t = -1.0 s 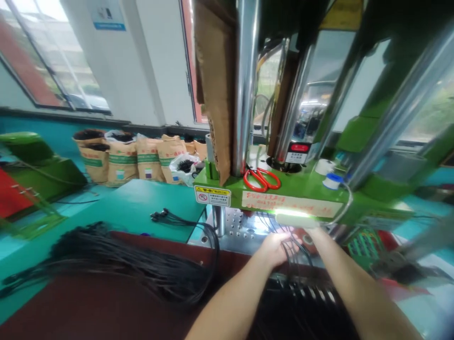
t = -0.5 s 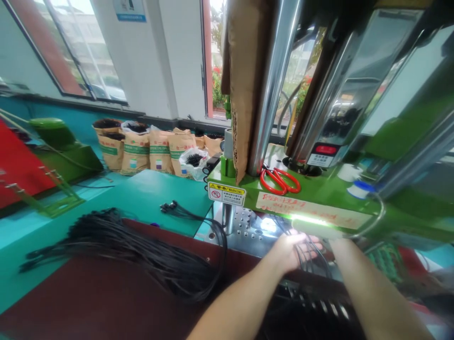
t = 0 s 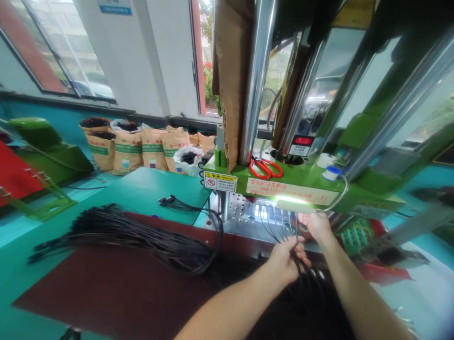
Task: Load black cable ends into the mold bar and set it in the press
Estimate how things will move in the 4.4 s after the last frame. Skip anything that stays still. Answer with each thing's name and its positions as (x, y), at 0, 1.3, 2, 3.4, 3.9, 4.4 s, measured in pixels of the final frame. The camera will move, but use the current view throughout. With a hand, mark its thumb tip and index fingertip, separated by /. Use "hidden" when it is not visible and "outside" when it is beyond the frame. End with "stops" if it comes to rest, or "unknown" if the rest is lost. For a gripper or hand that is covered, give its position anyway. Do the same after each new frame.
bunch of black cables with molded plugs: (296, 253) (211, 215) (219, 219) stops
bunch of black cables with metal ends: (303, 291) (303, 291) (321, 322) (298, 250) (298, 246) (295, 247)
metal mold bar: (306, 268) (306, 268) (307, 269) hidden (282, 211) (277, 209)
left hand: (298, 238)/(301, 238) (185, 192)/(188, 196) outside (291, 222)/(294, 223) (267, 207)/(268, 207) (258, 213)/(257, 208)

